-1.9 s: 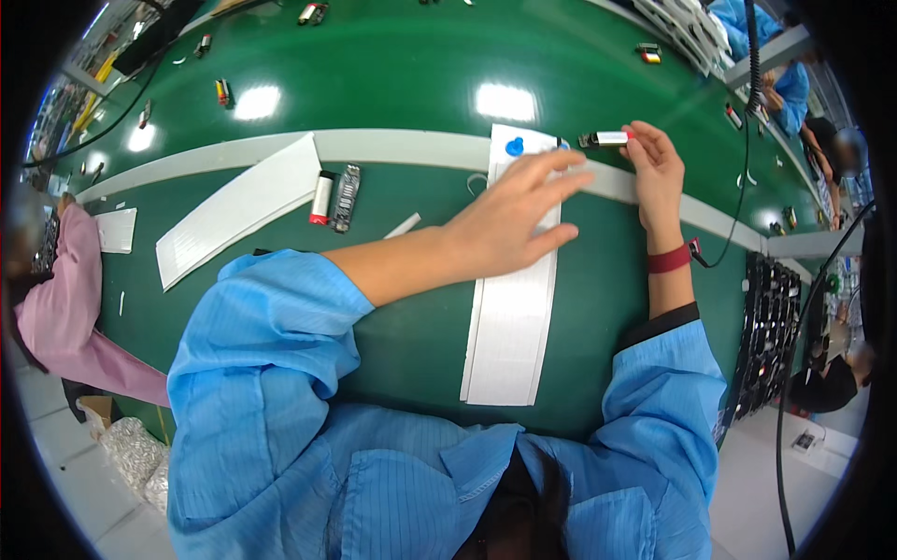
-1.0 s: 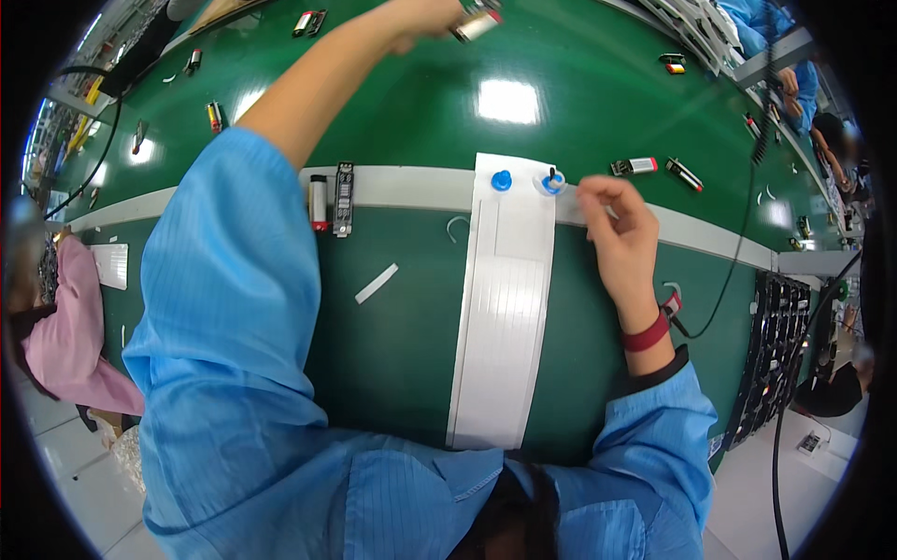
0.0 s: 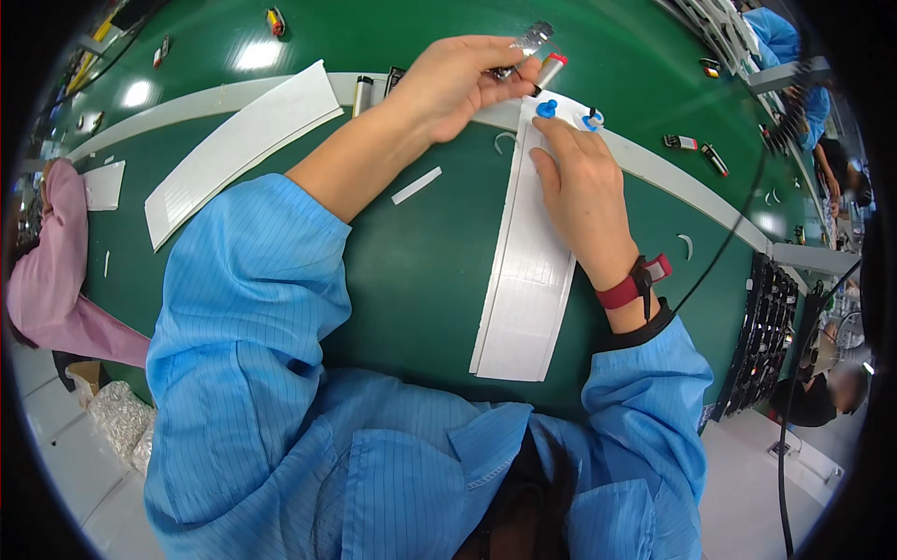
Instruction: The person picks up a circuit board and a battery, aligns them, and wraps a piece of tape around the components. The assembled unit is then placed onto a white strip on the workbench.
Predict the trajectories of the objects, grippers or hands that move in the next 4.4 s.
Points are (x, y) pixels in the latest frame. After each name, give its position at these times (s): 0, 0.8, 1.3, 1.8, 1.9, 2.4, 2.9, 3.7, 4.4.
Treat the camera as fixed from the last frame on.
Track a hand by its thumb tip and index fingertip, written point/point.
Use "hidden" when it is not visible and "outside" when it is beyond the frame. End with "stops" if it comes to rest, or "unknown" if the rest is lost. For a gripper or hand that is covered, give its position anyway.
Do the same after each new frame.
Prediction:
battery and circuit board assembly: (537, 57) (537, 53) (571, 125) (577, 157) (576, 156) (571, 154) (585, 159) (597, 164) (598, 166)
white tape strip: hidden hidden (604, 152) (578, 152) (576, 152) (573, 152) (583, 156) hidden hidden
left hand: (512, 45)/(530, 51) (522, 53)/(534, 57) (557, 104)/(564, 110) (566, 134)/(576, 151) (564, 133)/(574, 151) (564, 133)/(575, 147) (571, 163)/(582, 155) (583, 193)/(595, 164) (578, 195)/(592, 160)
right hand: (546, 151)/(544, 124) (536, 135)/(551, 108) (636, 166)/(655, 152) (612, 153)/(626, 153) (611, 152)/(625, 152) (606, 152)/(621, 155) (612, 156)/(632, 156) (620, 156)/(624, 139) (618, 155)/(619, 141)

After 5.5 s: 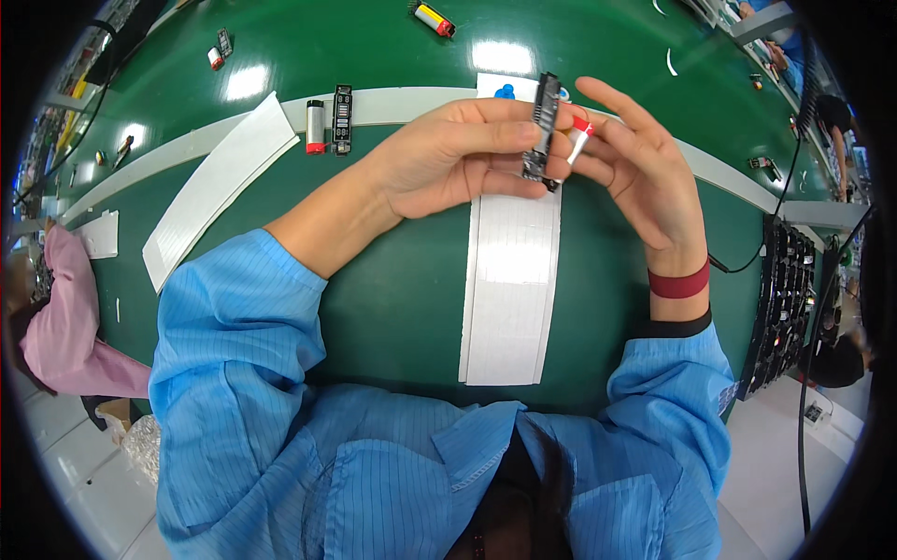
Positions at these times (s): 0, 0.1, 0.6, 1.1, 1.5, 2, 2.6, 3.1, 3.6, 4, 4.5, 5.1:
battery and circuit board assembly: (555, 134) (568, 145) (554, 180) (560, 176) (550, 171) (554, 181) (532, 173) (650, 91) (657, 106) stops
battery and circuit board assembly: (220, 50) (220, 50) (220, 50) (220, 50) (220, 50) (220, 50) (220, 50) (220, 50) (299, 14) (473, 106) (353, 90) (469, 119)
left hand: (533, 122)/(567, 119) (530, 119)/(561, 118) (550, 175)/(568, 157) (550, 181)/(566, 156) (555, 184)/(572, 154) (550, 187)/(570, 172) (546, 162)/(569, 157) (499, 20)/(507, 13) (323, 8)/outside (512, 88)/(520, 76) (458, 40)/(475, 38) (500, 90)/(529, 103)
right hand: (615, 122)/(579, 88) (608, 135)/(583, 93) (582, 154)/(599, 103) (577, 146)/(605, 104) unknown

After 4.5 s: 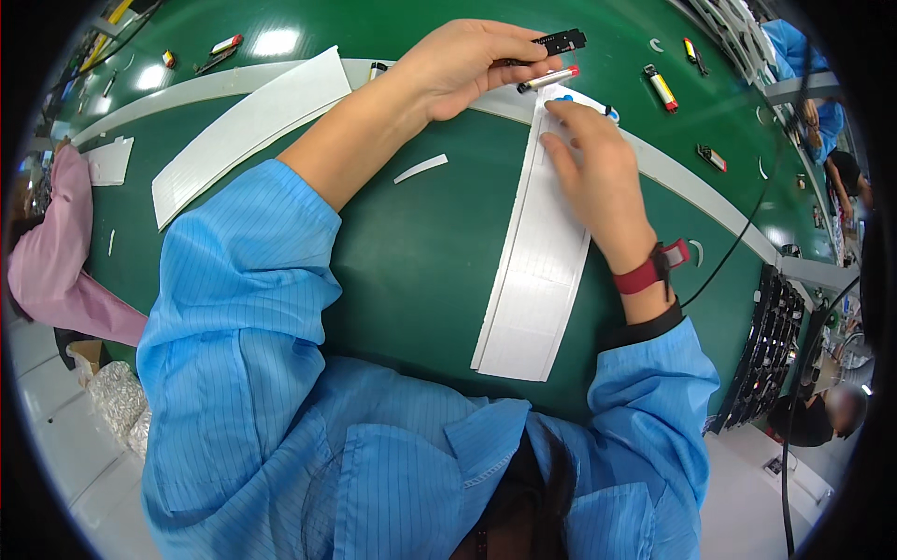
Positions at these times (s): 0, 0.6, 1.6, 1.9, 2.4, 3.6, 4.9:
battery and circuit board assembly: (554, 60) (579, 118) (590, 139) (612, 151) (624, 168) (619, 157) (621, 165)
left hand: (537, 44)/(548, 46) (569, 99)/(587, 117) (577, 131)/(593, 146) (584, 142)/(599, 149) (583, 187)/(599, 181) (578, 187)/(594, 155) (580, 140)/(603, 144)
right hand: (555, 135)/(558, 111) (642, 149)/(649, 137) (620, 154)/(636, 152) (624, 152)/(643, 151) (624, 156)/(629, 136) (627, 153)/(632, 128) (646, 171)/(629, 124)

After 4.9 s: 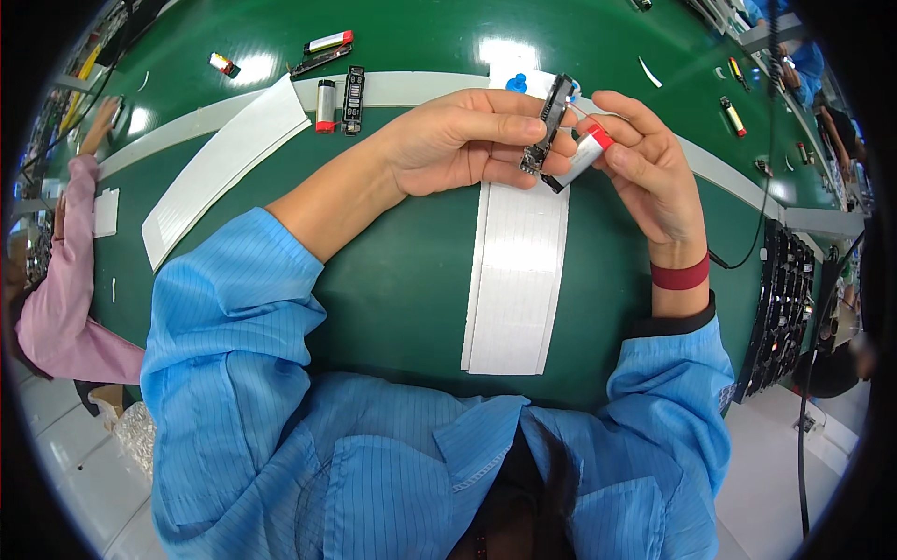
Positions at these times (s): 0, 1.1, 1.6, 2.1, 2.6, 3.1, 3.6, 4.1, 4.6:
battery and circuit board assembly: (563, 140) (559, 136) (563, 135) (564, 154) (551, 131) (568, 118) (733, 122) stops
battery and circuit board assembly: (325, 50) (325, 50) (325, 50) (325, 50) (325, 50) (325, 50) (493, 48) (558, 64) (574, 116)
left hand: (538, 120)/(570, 120) (564, 173)/(572, 143) (553, 160)/(568, 140) (553, 150)/(573, 161) (546, 153)/(549, 113) (545, 145)/(548, 100) (481, 55)/(494, 41) (535, 56)/(549, 39) (553, 105)/(567, 113)
right hand: (618, 141)/(594, 94) (583, 129)/(595, 95) (603, 132)/(598, 117) (599, 140)/(577, 127) (588, 147)/(580, 118) (607, 129)/(594, 108) (586, 131)/(582, 115) (563, 181)/(564, 149) (658, 135)/(663, 116)

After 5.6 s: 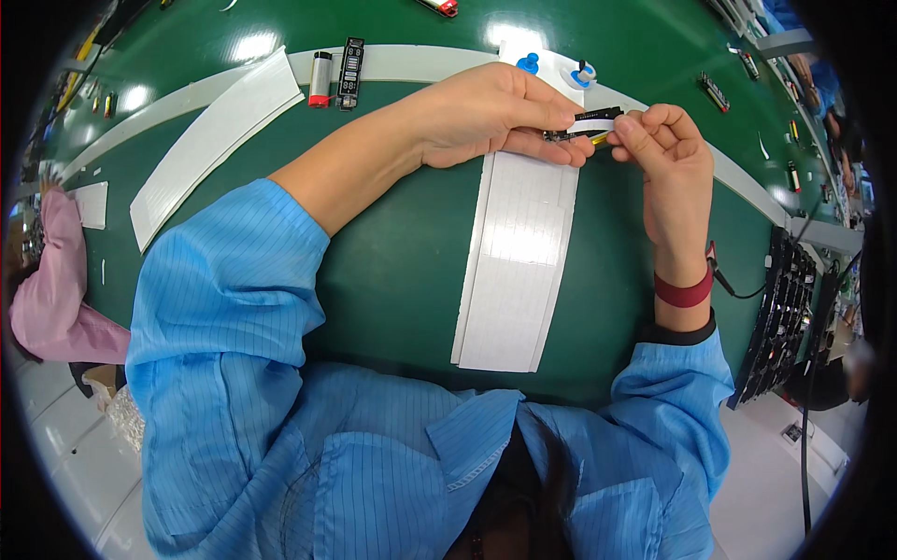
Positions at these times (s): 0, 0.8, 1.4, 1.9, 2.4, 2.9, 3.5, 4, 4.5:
battery and circuit board assembly: (589, 126) (600, 154) (614, 138) (616, 140) (613, 128) (608, 136) (606, 133) (614, 135) (617, 132)
white tape strip: (591, 125) (600, 144) hidden hidden hidden hidden hidden hidden hidden
left hand: (572, 111)/(583, 127) (585, 170)/(600, 166) (583, 167)/(593, 148) (582, 168)/(598, 131) (591, 115)/(609, 124) (584, 142)/(597, 131) (585, 148)/(596, 127) (593, 169)/(606, 145) (591, 151)/(605, 128)
right hand: (628, 120)/(639, 117) (623, 143)/(625, 116) (626, 128)/(626, 104) (636, 126)/(646, 107) (658, 116)/(629, 82) (634, 126)/(636, 94) (626, 121)/(647, 95) (630, 119)/(639, 98) (643, 132)/(638, 118)

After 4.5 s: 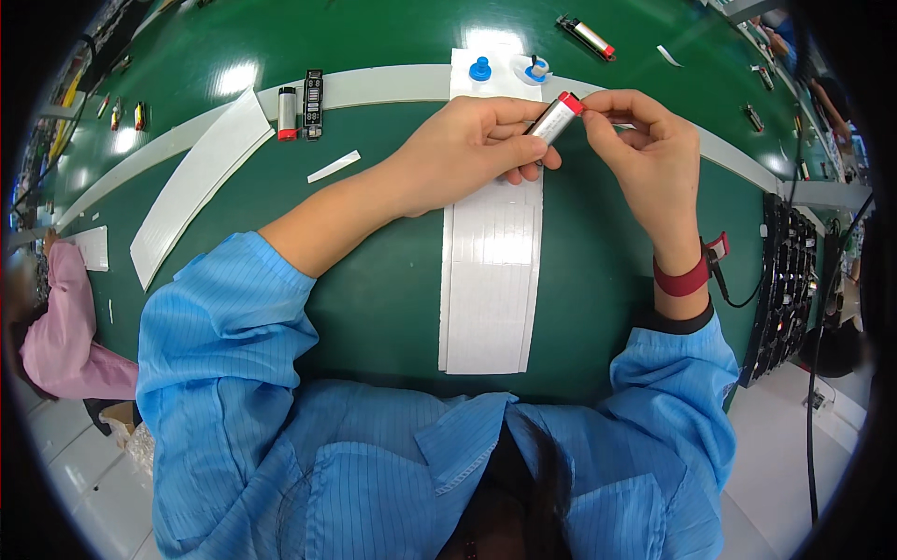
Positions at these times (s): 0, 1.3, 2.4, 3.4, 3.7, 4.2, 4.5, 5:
battery and circuit board assembly: (555, 120) (564, 135) (553, 114) (553, 118) (550, 117) (545, 119) (551, 120) (543, 141)
left hand: (545, 145)/(560, 120) (534, 161)/(554, 114) (535, 137)/(548, 110) (537, 140)/(548, 116) (540, 143)/(549, 116) (541, 135)/(562, 143) (539, 142)/(561, 118) (524, 150)/(550, 130)
right hand: (597, 118)/(591, 104) (567, 130)/(573, 104) (567, 108)/(571, 85) unknown

